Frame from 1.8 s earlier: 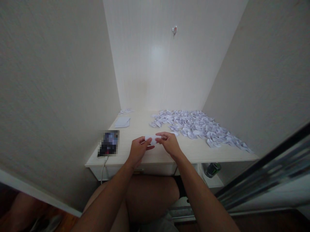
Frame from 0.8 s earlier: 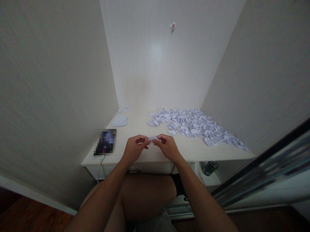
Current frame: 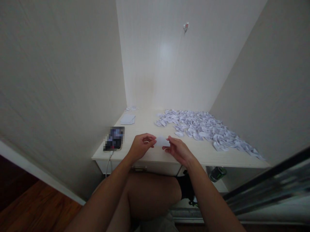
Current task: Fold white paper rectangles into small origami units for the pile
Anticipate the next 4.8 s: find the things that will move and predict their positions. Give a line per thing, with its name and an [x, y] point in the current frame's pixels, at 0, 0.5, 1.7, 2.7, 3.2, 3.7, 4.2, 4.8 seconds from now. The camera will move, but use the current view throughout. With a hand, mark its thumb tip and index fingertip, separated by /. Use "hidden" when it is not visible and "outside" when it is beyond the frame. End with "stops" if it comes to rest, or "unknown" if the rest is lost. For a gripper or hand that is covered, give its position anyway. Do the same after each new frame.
small folded white paper: [162, 142] [160, 142] [161, 142] [161, 138] [161, 138] [162, 140] [160, 151] [161, 145]
left hand: [158, 141]/[156, 140] [157, 141]/[156, 140] [157, 147]/[157, 142] [159, 140]/[157, 140] [158, 139]/[155, 136] [157, 137]/[157, 140] [158, 147]/[158, 145] [159, 143]/[158, 142]
right hand: [167, 136]/[164, 141] [164, 140]/[164, 141] [168, 140]/[166, 141] [166, 139]/[167, 140] [166, 138]/[165, 138] [168, 141]/[166, 143] [166, 148]/[163, 139] [164, 142]/[164, 141]

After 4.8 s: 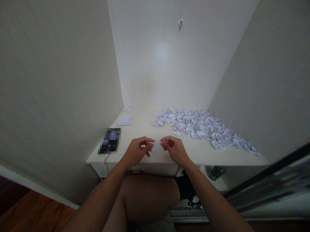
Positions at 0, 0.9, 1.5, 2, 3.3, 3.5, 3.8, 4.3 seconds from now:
left hand: [154, 144]/[154, 143] [152, 138]/[153, 140] [152, 141]/[153, 147] [152, 138]/[157, 148] [161, 153]/[158, 152] [161, 153]/[157, 150] [158, 148]/[153, 144] [158, 146]/[156, 140]
right hand: [160, 142]/[161, 142] [160, 141]/[157, 141] [160, 144]/[157, 145] [159, 143]/[159, 147] [162, 144]/[162, 141] [162, 151]/[161, 142] [158, 151]/[155, 142] [157, 144]/[156, 137]

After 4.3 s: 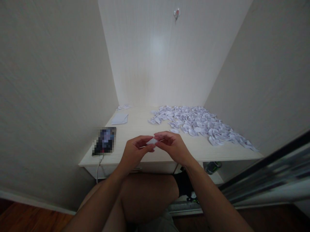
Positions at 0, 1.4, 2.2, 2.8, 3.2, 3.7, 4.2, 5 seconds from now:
left hand: [156, 146]/[154, 139] [150, 141]/[146, 136] [153, 141]/[151, 139] [153, 143]/[151, 142] [153, 144]/[150, 144] [151, 143]/[147, 143] [148, 141]/[144, 142] [150, 141]/[145, 135]
right hand: [155, 143]/[154, 136] [153, 144]/[156, 141] [152, 145]/[154, 146] [151, 144]/[153, 144] [152, 142]/[154, 142] [150, 142]/[152, 142] [146, 143]/[148, 143] [147, 150]/[153, 145]

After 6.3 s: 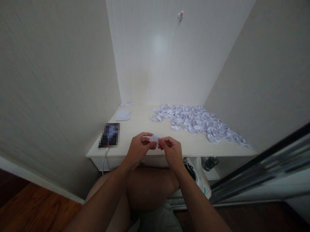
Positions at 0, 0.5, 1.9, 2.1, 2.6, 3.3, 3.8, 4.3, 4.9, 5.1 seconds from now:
small folded white paper: [154, 139] [159, 141] [159, 141] [159, 139] [157, 141] [156, 140] [156, 140] [155, 140] [159, 143] [159, 143]
left hand: [159, 142]/[153, 136] [159, 145]/[155, 140] [157, 146]/[157, 143] [157, 143]/[157, 143] [156, 140]/[153, 140] [155, 140]/[154, 139] [157, 139]/[154, 139] [156, 140]/[150, 136] [160, 146]/[158, 141] [160, 147]/[159, 141]
right hand: [159, 139]/[159, 142] [162, 145]/[160, 144] [163, 143]/[162, 145] [162, 141]/[161, 143] [159, 140]/[161, 139] [159, 138]/[159, 138] [158, 138]/[157, 140] [156, 138]/[159, 137] [160, 139]/[162, 139] [161, 141]/[160, 140]

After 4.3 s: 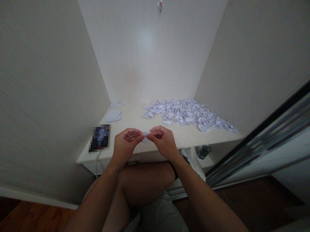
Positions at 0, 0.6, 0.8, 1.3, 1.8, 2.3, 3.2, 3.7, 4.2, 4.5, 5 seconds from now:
small folded white paper: [145, 137] [150, 139] [150, 139] [150, 140] [151, 139] [151, 138] [151, 142] [152, 140] [151, 137] stops
left hand: [146, 136]/[140, 133] [151, 141]/[149, 137] [151, 143]/[150, 137] [151, 144]/[150, 137] [152, 143]/[152, 137] [151, 141]/[151, 137] [153, 140]/[151, 141] [150, 139]/[152, 136] [147, 136]/[148, 134] [146, 136]/[148, 134] [148, 138]/[149, 134]
right hand: [146, 135]/[150, 133] [150, 134]/[153, 135] [151, 137]/[150, 136] [151, 142]/[150, 137] [152, 143]/[151, 137] [152, 138]/[151, 137] [152, 138]/[154, 144] [154, 137]/[157, 142] [155, 138]/[154, 138] [155, 138]/[154, 137] [155, 139]/[153, 135]

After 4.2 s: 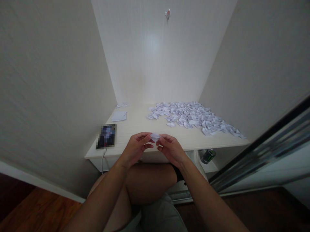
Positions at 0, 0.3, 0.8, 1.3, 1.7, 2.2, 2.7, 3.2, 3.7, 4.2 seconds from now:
left hand: [151, 136]/[153, 134] [151, 136]/[152, 134] [152, 138]/[153, 135] [153, 143]/[154, 139] [156, 145]/[155, 143] [154, 144]/[154, 140] [154, 138]/[151, 136] [155, 142]/[153, 139] [154, 138]/[151, 137] [154, 137]/[152, 134]
right hand: [159, 138]/[157, 138] [159, 138]/[158, 137] [158, 139]/[157, 136] [157, 143]/[156, 140] [156, 144]/[156, 141] [156, 143]/[156, 138] [157, 139]/[154, 135] [157, 140]/[153, 139] [154, 139]/[150, 138] [155, 138]/[149, 133]

